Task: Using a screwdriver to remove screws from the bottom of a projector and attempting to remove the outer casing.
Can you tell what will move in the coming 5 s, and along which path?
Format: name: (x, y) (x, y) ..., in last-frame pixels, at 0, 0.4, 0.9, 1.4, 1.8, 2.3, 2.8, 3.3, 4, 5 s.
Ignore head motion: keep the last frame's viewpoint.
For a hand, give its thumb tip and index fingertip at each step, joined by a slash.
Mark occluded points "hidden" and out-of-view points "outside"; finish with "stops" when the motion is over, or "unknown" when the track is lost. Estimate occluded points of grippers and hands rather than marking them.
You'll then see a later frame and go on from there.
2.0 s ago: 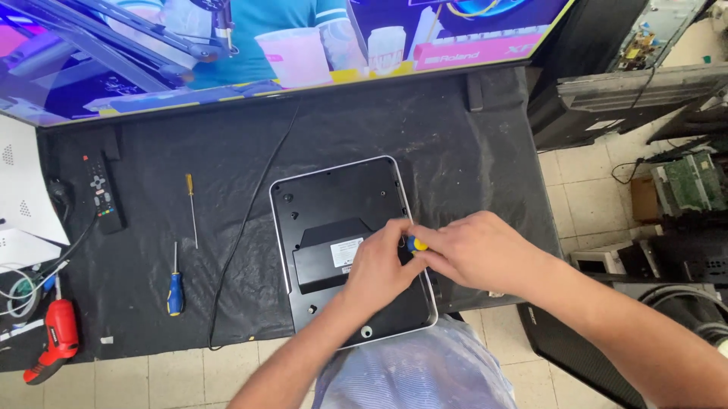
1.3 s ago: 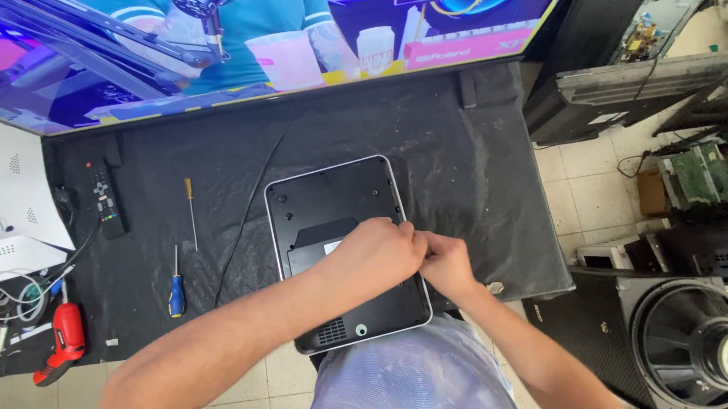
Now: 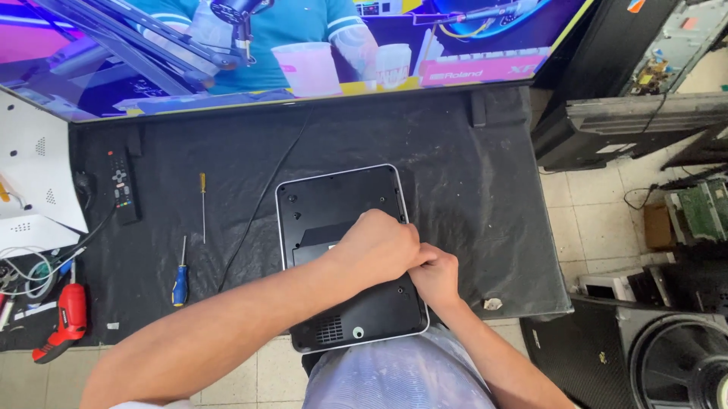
left hand: (395, 251)/(394, 255) (398, 254)/(391, 261) (405, 255)/(404, 259) (408, 258)/(411, 254) (406, 245)/(399, 247) (399, 251)/(395, 254) (404, 252)/(398, 258) (406, 249)/(400, 258) (405, 244)/(402, 246) (419, 262)/(419, 245)
right hand: (411, 252)/(420, 273) (413, 254)/(418, 269) (409, 260)/(421, 279) (408, 258)/(424, 279) (412, 258)/(425, 277) (417, 256)/(426, 273) (412, 257)/(414, 266) (413, 258)/(426, 276) (414, 260)/(427, 279) (418, 263)/(432, 281)

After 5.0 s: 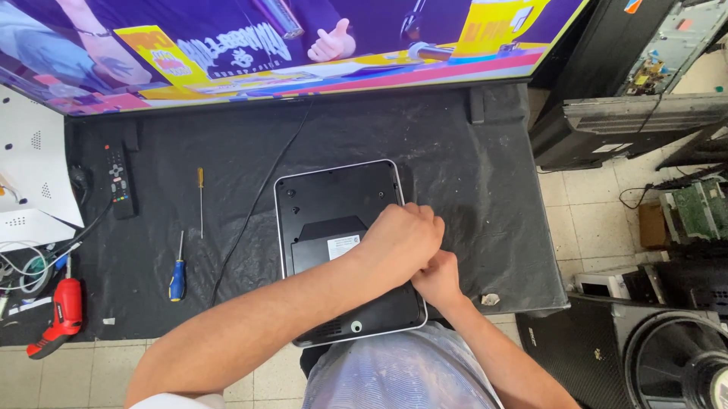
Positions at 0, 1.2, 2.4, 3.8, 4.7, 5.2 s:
left hand: (419, 257)/(419, 239) (401, 258)/(405, 259) (416, 242)/(407, 222) (419, 246)/(414, 229) (424, 250)/(419, 221) (430, 262)/(414, 226)
right hand: (417, 259)/(431, 276) (411, 263)/(423, 273) (424, 251)/(428, 239) (424, 251)/(419, 240) (413, 251)/(414, 256) (410, 251)/(419, 263)

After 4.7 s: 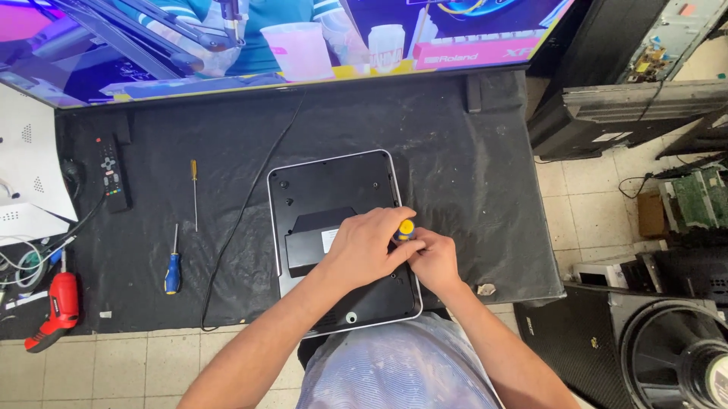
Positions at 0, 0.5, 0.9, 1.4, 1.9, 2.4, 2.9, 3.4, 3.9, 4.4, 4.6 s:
large blue and yellow screwdriver: (405, 229) (405, 233) (404, 231) (403, 230) (399, 229) (395, 226) (365, 126) (378, 123) (386, 123) (385, 127) (389, 129)
left hand: (417, 242)/(413, 213) (423, 254)/(408, 218) (430, 252)/(411, 214) (414, 254)/(416, 201) (408, 244)/(407, 216) (409, 241)/(406, 212) (383, 135)/(365, 112) (393, 134)/(380, 111) (380, 146)/(382, 133) (386, 149)/(382, 143) (391, 152)/(384, 144)
right hand: (409, 243)/(409, 248) (405, 243)/(414, 255) (402, 242)/(412, 254) (401, 244)/(415, 260) (398, 252)/(406, 225) (400, 242)/(402, 240) (421, 230)/(419, 227) (428, 202)/(427, 199) (372, 116)/(408, 132) (381, 138)/(395, 130) (378, 135)/(406, 125)

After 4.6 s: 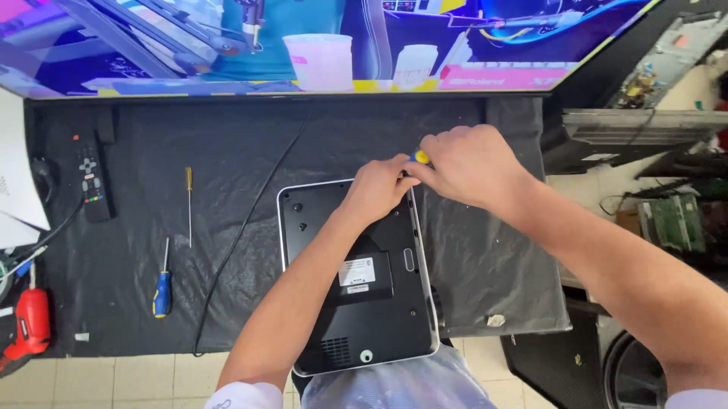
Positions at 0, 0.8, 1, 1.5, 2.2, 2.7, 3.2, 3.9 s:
left hand: (417, 181)/(408, 170) (418, 177)/(406, 163) (416, 177)/(402, 165) (424, 180)/(425, 161) (432, 161)/(411, 162) (434, 158)/(397, 170) (434, 160)/(404, 166) (428, 154)/(432, 149)
right hand: (411, 168)/(439, 158) (423, 172)/(431, 150) (412, 165)/(443, 155) (422, 184)/(448, 176) (401, 174)/(419, 198) (404, 177)/(420, 201) (405, 177)/(420, 202) (413, 183)/(424, 205)

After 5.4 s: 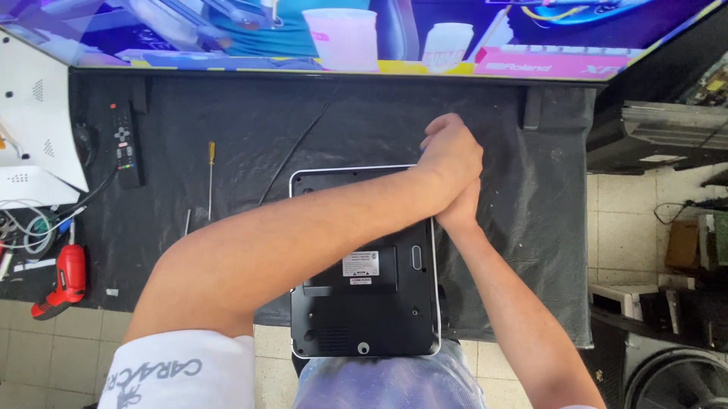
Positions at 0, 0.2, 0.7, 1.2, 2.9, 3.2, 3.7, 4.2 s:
large blue and yellow screwdriver: hidden (425, 148) (424, 148) (426, 144) (198, 299) (154, 286) (130, 264) (123, 277)
left hand: (446, 170)/(441, 169) (424, 168)/(424, 167) (424, 164)/(430, 155) (436, 175)/(440, 164) (170, 305)/(164, 313) (125, 294)/(121, 299) (138, 274)/(123, 270) (299, 290)/(291, 253)
right hand: (429, 174)/(439, 196) (429, 176)/(440, 198) (427, 179)/(439, 199) (424, 182)/(438, 200) (212, 198)/(214, 195) (188, 185)/(178, 189) (269, 226)/(270, 210) (409, 318)/(436, 285)

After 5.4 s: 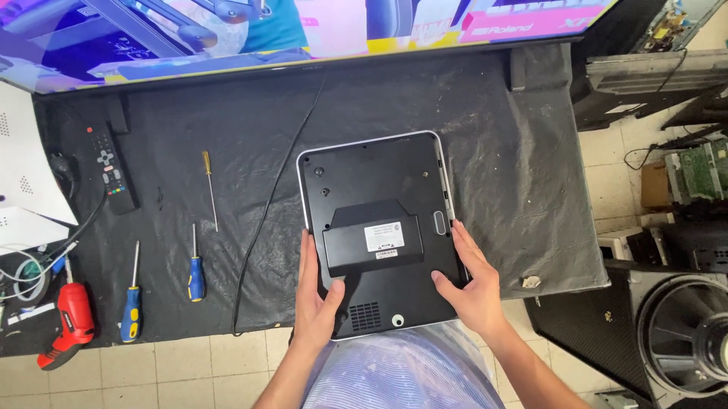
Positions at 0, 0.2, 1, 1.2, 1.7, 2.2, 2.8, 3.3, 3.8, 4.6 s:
black and silver projector: (382, 235) (379, 233) (383, 230) (384, 228) (385, 228) (383, 228) (381, 196) (365, 183) (374, 226) (409, 285)
left hand: (339, 279)/(310, 236) (338, 275)/(309, 232) (342, 261)/(314, 225) (342, 260)/(312, 225) (343, 258)/(313, 225) (311, 232)/(314, 224) (306, 210)/(296, 177) (247, 199)/(285, 165) (270, 186)/(273, 160) (290, 237)/(313, 218)
right hand: (436, 272)/(453, 228) (434, 270)/(450, 226) (449, 194)/(447, 186) (450, 193)/(446, 186) (451, 183)/(439, 150) (450, 188)/(439, 175) (474, 186)/(477, 147) (469, 214)/(488, 154) (473, 261)/(488, 215) (538, 304)/(513, 261)

